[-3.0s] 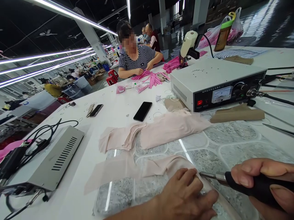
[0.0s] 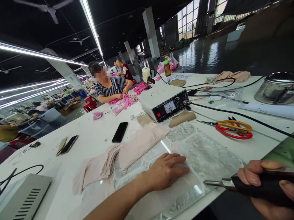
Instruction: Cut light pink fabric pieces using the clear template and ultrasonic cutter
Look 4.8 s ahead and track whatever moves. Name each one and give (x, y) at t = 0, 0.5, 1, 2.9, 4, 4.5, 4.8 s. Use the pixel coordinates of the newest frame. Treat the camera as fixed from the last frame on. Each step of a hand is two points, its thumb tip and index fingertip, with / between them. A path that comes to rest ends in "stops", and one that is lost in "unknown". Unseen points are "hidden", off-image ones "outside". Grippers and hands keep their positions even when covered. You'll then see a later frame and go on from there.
black handheld ultrasonic cutter: (257, 186) (257, 193) hidden hidden (266, 202) (252, 195) (256, 197)
sheer light pink fabric piece: (154, 200) (154, 200) (155, 202) (148, 203) stops
left hand: (183, 174)/(187, 172) (185, 178)/(186, 176) (190, 178)/(191, 176) (190, 188)/(193, 186) stops
right hand: (272, 178)/(262, 165) (284, 199)/(274, 183) unknown

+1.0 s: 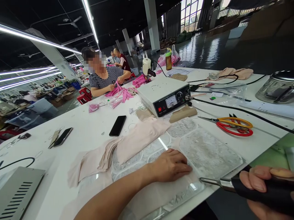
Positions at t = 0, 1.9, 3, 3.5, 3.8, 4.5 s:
black handheld ultrasonic cutter: hidden hidden (263, 196) (255, 191) (257, 192) (261, 193)
sheer light pink fabric piece: (154, 196) (148, 197) stops
left hand: (190, 173)/(191, 171) (190, 182)/(193, 180) stops

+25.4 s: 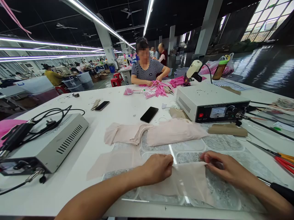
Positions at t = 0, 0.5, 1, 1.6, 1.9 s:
sheer light pink fabric piece: (180, 178) (157, 171) (129, 153) (126, 160) (126, 159)
left hand: (167, 167)/(169, 169) (146, 162)/(153, 154) (107, 154)/(112, 157) (107, 165)/(111, 167) (107, 165)/(111, 165)

